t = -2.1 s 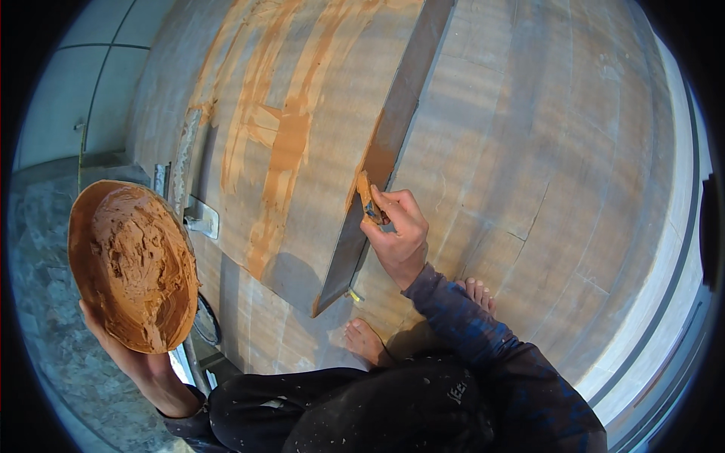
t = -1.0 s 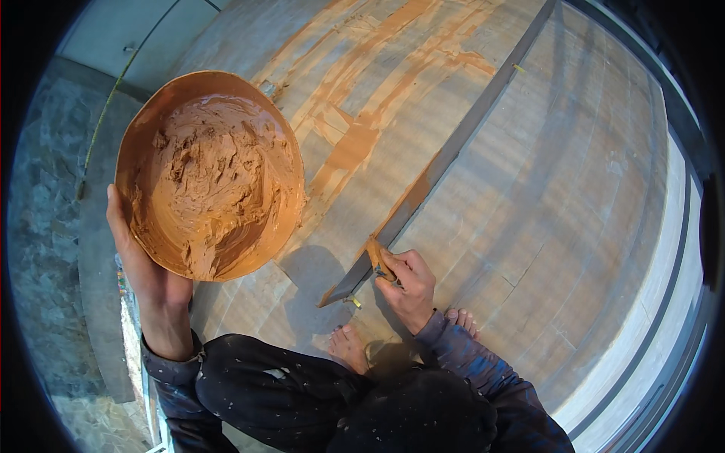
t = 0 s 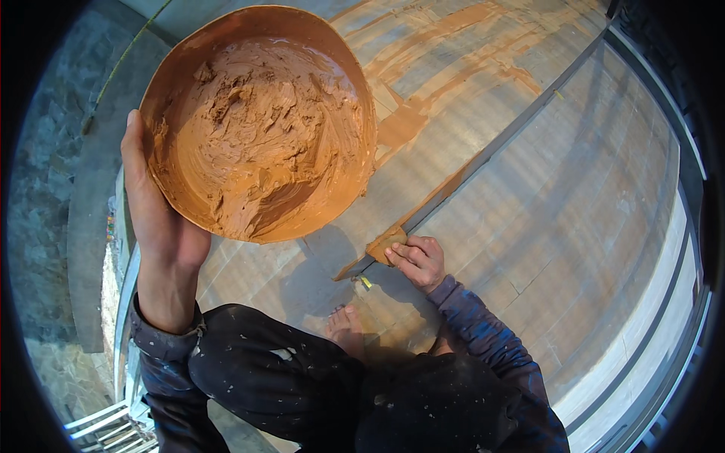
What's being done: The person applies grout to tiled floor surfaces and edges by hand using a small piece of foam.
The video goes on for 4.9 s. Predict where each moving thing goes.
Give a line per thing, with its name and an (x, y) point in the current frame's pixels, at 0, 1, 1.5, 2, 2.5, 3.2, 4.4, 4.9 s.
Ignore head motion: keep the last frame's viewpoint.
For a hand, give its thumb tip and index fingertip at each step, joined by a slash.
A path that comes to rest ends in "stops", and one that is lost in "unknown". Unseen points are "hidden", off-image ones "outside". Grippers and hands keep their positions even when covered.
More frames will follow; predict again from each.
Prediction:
round bowl of orange grout: hidden (247, 137) (254, 136) (244, 144) (223, 153) (226, 158) (235, 146) (282, 115)
small grout-covered foam piece: (386, 245) (389, 249) (382, 237) (348, 262) (325, 296) (350, 286) (357, 273) (415, 235)
right hand: (397, 256)/(390, 250) (384, 270)/(390, 244) (380, 257)/(387, 236) (350, 279)/(348, 261) (335, 313)/(331, 294) (350, 301)/(346, 286) (362, 277)/(358, 276) (412, 240)/(411, 238)

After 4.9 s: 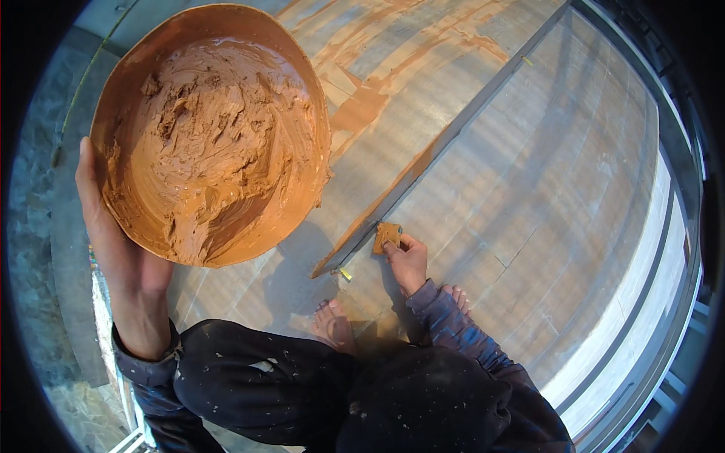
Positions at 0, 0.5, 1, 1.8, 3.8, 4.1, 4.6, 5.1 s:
round bowl of orange grout: (211, 136) (229, 122) (228, 127) (229, 125) (238, 142) (230, 135) (245, 151) (316, 115)
small grout-covered foam piece: (387, 237) (386, 225) (372, 223) (387, 229) (408, 242) (394, 225) (393, 230) (517, 232)
left hand: (89, 153)/(135, 114) (105, 133)/(152, 95) (103, 139)/(152, 104) (100, 140)/(152, 100) (108, 153)/(159, 115) (104, 143)/(153, 108) (109, 159)/(159, 121) (168, 80)/(233, 57)
right hand: (384, 242)/(383, 240) (386, 226)/(383, 225) (370, 224)/(368, 220) (383, 231)/(383, 226) (416, 240)/(410, 241) (398, 231)/(395, 229) (399, 233)/(399, 230) (521, 237)/(516, 232)

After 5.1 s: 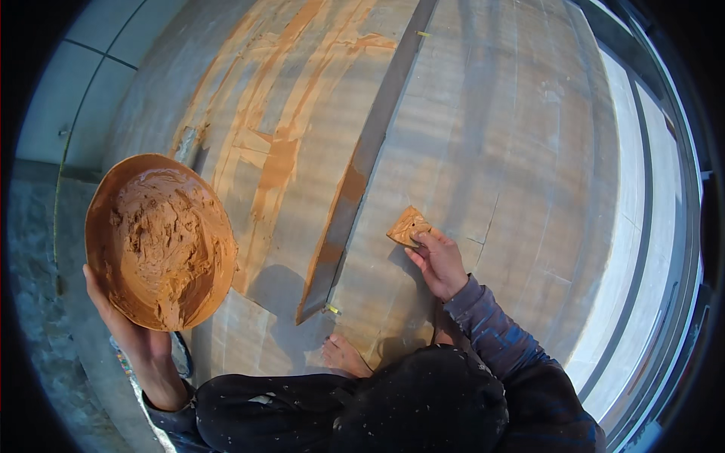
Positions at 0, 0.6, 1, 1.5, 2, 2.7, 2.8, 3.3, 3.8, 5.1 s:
round bowl of orange grout: (161, 242) (217, 144) (253, 97) (268, 85) (204, 134) (253, 123) (265, 118) (278, 98) hidden hidden
small grout-covered foam piece: (409, 228) (423, 97) (426, 84) (436, 78) (254, 135) (416, 85) (421, 75) (409, 43) (424, 45) (422, 57)
left hand: (90, 271)/(109, 239) (147, 138)/(170, 128) (202, 78)/(216, 81) (212, 62)/(230, 63) (130, 119)/(170, 109) (180, 105)/(215, 99) (191, 98)/(224, 94) (219, 73)/(244, 75) unknown
right hand: (414, 232)/(410, 227) (418, 106)/(424, 101) (420, 93)/(424, 82) (433, 83)/(433, 77) (283, 152)/(257, 124) (416, 91)/(416, 79) (422, 81)/(426, 69) (408, 57)/(412, 42) (427, 51)/(429, 43) (423, 72)/(426, 58)

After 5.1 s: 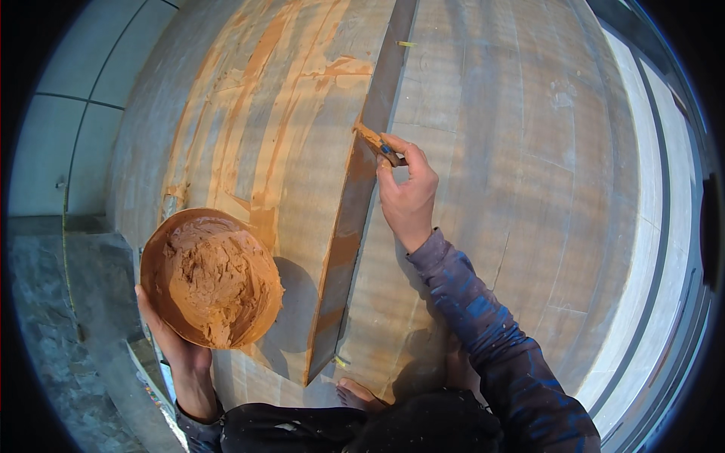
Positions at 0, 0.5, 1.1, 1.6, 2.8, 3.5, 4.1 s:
round bowl of orange grout: hidden (226, 261) (221, 262) (211, 263) (210, 269) (217, 254) hidden
small grout-covered foam piece: (377, 144) (389, 156) (375, 101) (368, 131) (369, 208) (391, 167) (385, 200)
right hand: (382, 170)/(384, 144) (389, 184)/(389, 155) (397, 120)/(385, 100) (380, 153)/(380, 131) (378, 225)/(375, 200) (387, 199)/(392, 167) (406, 219)/(399, 195)

